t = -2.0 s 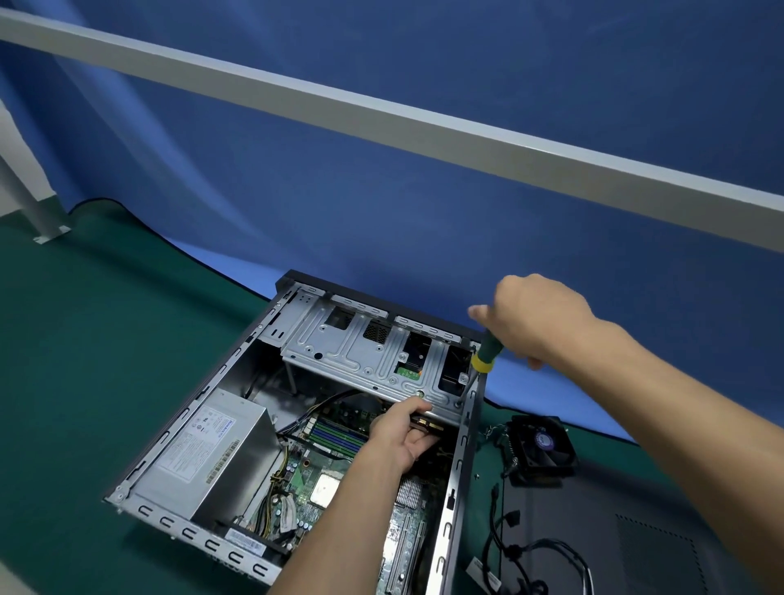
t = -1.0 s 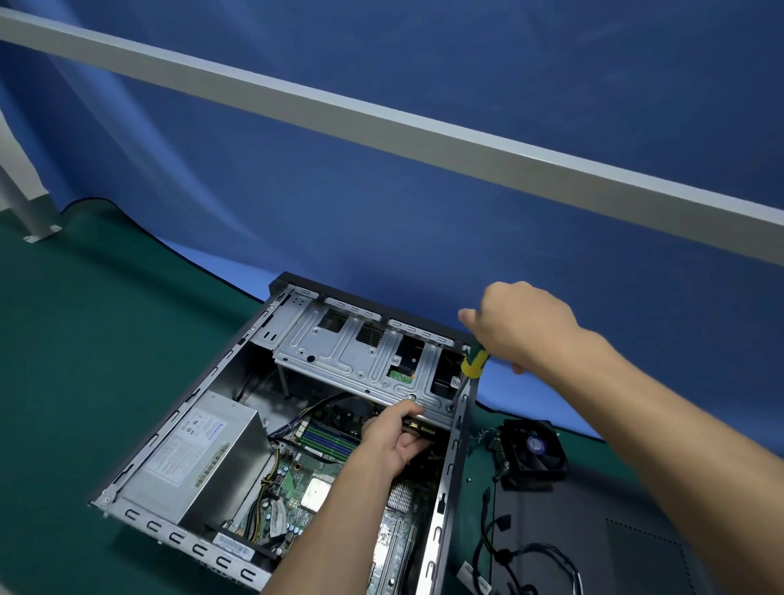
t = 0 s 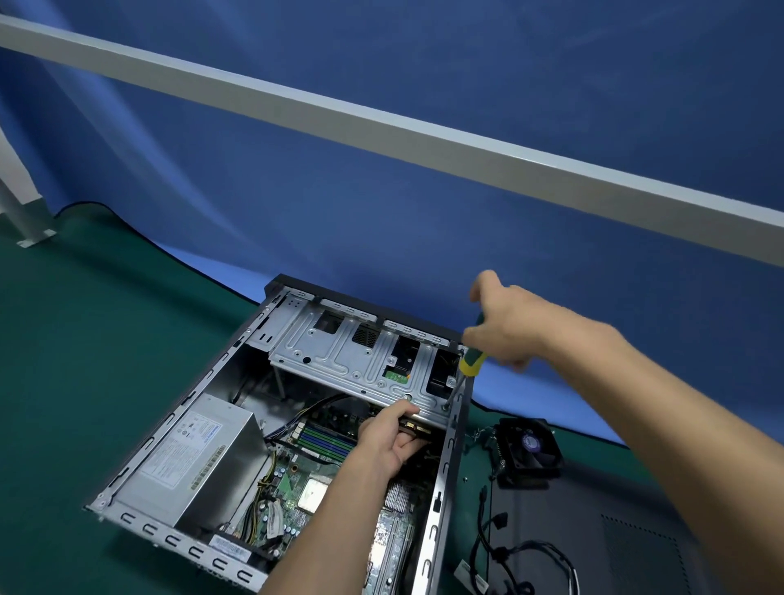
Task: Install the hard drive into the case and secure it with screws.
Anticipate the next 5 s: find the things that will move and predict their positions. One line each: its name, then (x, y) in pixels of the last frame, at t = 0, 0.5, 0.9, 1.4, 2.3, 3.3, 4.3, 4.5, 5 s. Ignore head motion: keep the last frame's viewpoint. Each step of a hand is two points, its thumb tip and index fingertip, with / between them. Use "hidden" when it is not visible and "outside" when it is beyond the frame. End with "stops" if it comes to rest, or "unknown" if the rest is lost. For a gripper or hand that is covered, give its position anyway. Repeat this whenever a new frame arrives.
right hand: (471, 327)/(481, 316) (468, 320)/(484, 328) (463, 331)/(471, 314) (473, 328)/(490, 319) (478, 320)/(488, 326) (483, 319)/(502, 314) (490, 326)/(505, 335) (497, 332)/(503, 339) (485, 336)/(487, 336)

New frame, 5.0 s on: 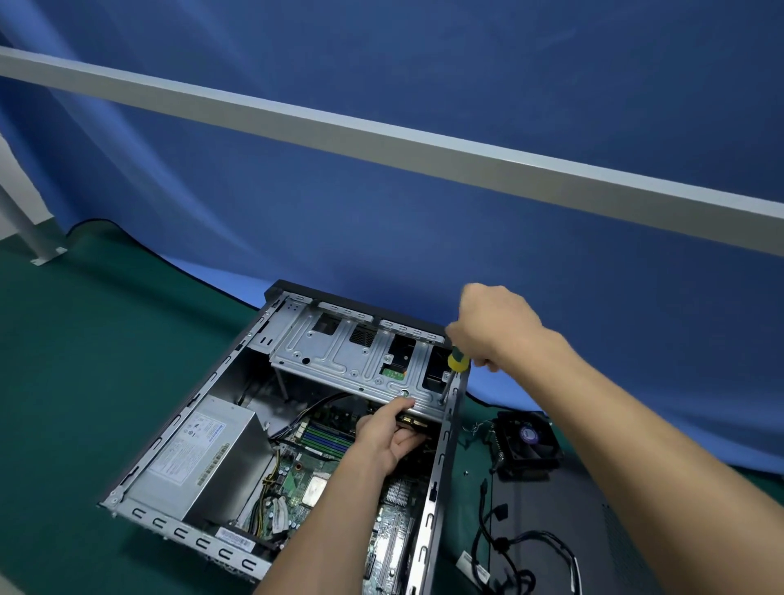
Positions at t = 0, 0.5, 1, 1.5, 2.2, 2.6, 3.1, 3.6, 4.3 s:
green and yellow screwdriver: (458, 361) (453, 364) (466, 361) (492, 407) (492, 458) (476, 456) (482, 455) (516, 411) (488, 401)
small silver screw: (467, 472) (467, 472) (467, 472) (467, 472) hidden hidden hidden (476, 411) (449, 395)
left hand: (418, 407)/(405, 410) (420, 404)/(404, 409) (420, 406)/(403, 412) (421, 402)/(405, 412) (410, 396)/(395, 421) (410, 399)/(401, 430) (412, 396)/(398, 429) (404, 409)/(391, 422) (440, 389)/(455, 392)
right hand: (471, 328)/(472, 328) (450, 325)/(460, 318) (479, 324)/(488, 328) (500, 410)/(523, 419) (480, 467)/(479, 476) (471, 468)/(475, 476) (468, 466)/(473, 476) (475, 411)/(479, 418) (445, 397)/(447, 406)

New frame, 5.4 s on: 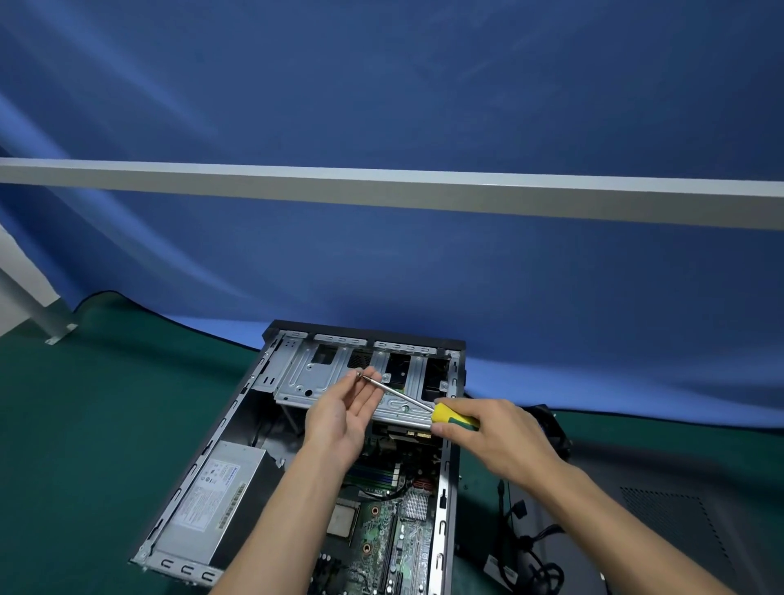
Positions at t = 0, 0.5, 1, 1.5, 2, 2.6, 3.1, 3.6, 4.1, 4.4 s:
green and yellow screwdriver: (443, 415) (447, 408) (438, 396) (403, 353) (404, 349) (423, 341) (411, 340) (392, 335) (377, 326) (380, 329)
small silver screw: (360, 375) (364, 373) (361, 367) (340, 362) (344, 362) (372, 364) (366, 366) (359, 367) stops
left hand: (359, 374)/(369, 373) (363, 370)/(374, 371) (360, 368)/(375, 364) (348, 365)/(362, 363) (361, 385)/(373, 398) (398, 398)/(396, 410) stops
right hand: (430, 419)/(430, 396) (433, 412)/(433, 389) (421, 400)/(445, 418) (423, 332)/(437, 336) (423, 319)/(432, 331) (438, 311)/(446, 319) (423, 312)/(429, 319) (397, 306)/(398, 310) (374, 297)/(384, 291) (378, 298)/(389, 303)

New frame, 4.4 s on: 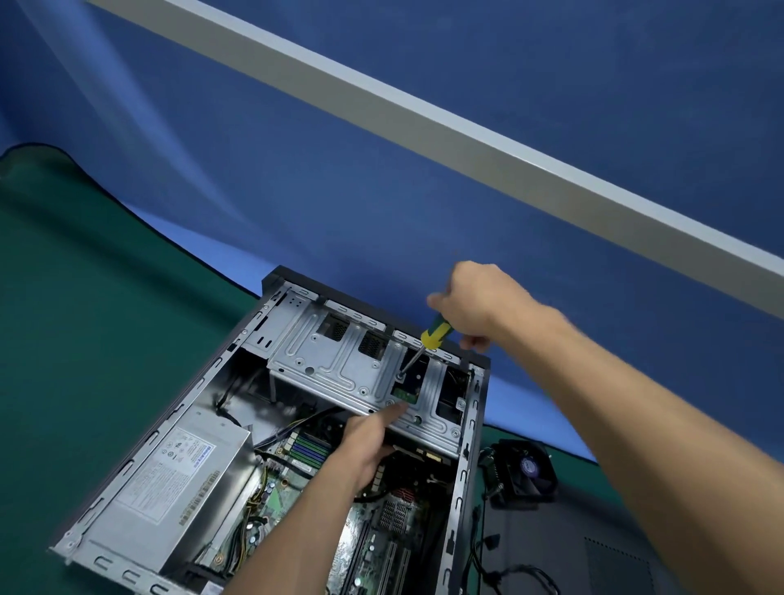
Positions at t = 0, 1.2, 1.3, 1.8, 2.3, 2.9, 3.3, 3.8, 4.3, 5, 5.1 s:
green and yellow screwdriver: (434, 336) (434, 347) (435, 350) (439, 360) (440, 351) (425, 342) (434, 341) (421, 337) (414, 329) (418, 333) (422, 338)
right hand: (443, 299)/(454, 310) (445, 304)/(459, 308) (443, 319)/(462, 310) (449, 320)/(469, 321) (449, 304)/(471, 314) (435, 309)/(443, 297) (437, 307)/(463, 276) (421, 301)/(437, 275) (422, 294)/(421, 286) (423, 292)/(433, 296) (423, 300)/(438, 309)

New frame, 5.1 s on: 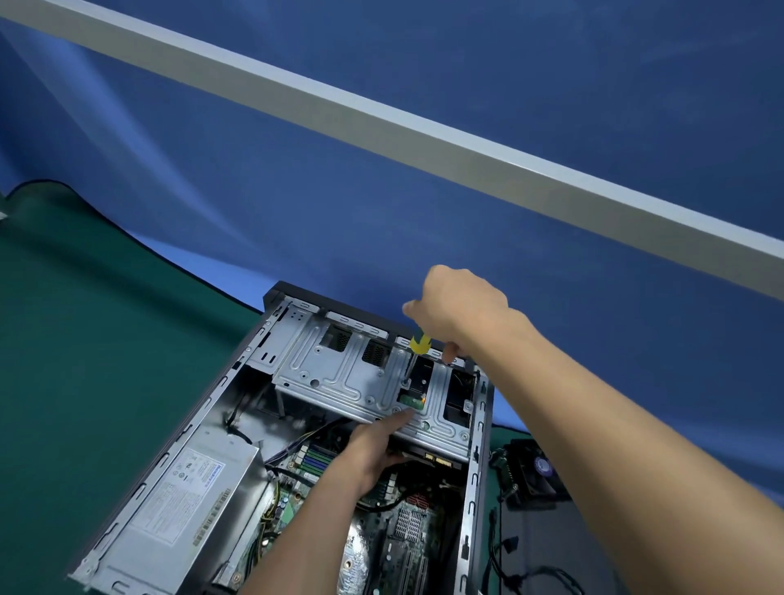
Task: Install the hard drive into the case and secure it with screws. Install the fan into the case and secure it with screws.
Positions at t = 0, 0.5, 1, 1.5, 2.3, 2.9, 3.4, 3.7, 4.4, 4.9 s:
green and yellow screwdriver: (421, 343) (477, 455) (566, 579) (558, 569) (572, 509) stops
black cable bundle with white label: (519, 575) (519, 575) (519, 575) (519, 575) outside outside outside outside outside (475, 447)
left hand: (414, 411)/(410, 415) (408, 415)/(387, 434) (499, 528)/(498, 559) (482, 549)/(492, 562) (479, 547)/(495, 561) (511, 572)/(517, 544) outside outside (544, 532)/(571, 550) (466, 403)/(464, 432)
right hand: (419, 305)/(434, 313) (473, 458)/(513, 501) outside/(580, 588) (586, 581)/(580, 563) outside (566, 571)/(564, 562) (638, 535)/(628, 527) (639, 550)/(629, 548) (647, 544)/(641, 551) (499, 480)/(490, 470)

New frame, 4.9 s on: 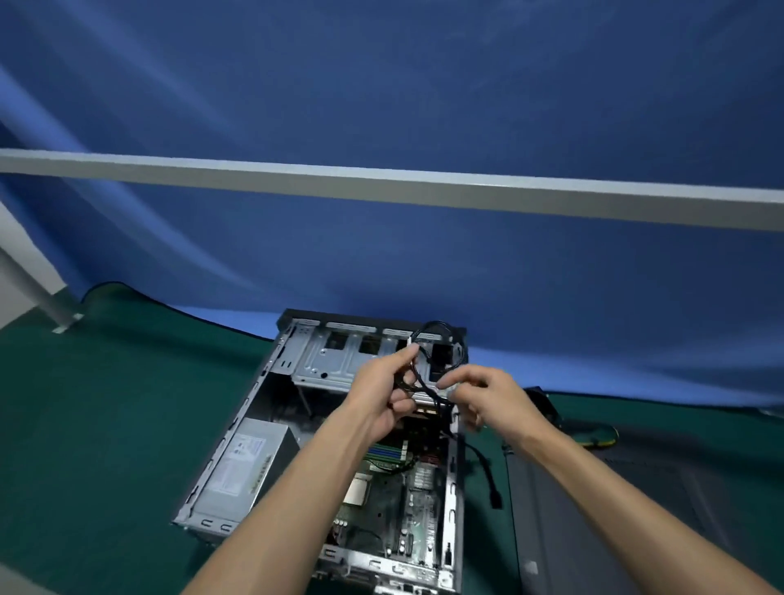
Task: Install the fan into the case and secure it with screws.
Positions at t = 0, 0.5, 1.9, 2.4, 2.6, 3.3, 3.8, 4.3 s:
black cable bundle with white label: (439, 383) (380, 398) (347, 406) (358, 422) (353, 419) (380, 444) (377, 454) (376, 460)
left hand: (416, 346)/(413, 363) (354, 381)/(352, 390) (343, 399)/(343, 403) (340, 419)/(335, 427) (332, 426)/(334, 426) (385, 434)/(390, 427) (369, 434)/(371, 426) (370, 432)/(375, 441)
right hand: (450, 394)/(438, 386) (400, 448)/(403, 440) (370, 398)/(359, 429) (399, 417)/(384, 430) (396, 421)/(388, 429) (389, 433)/(397, 454) (405, 416)/(400, 429) (392, 410)/(383, 427)

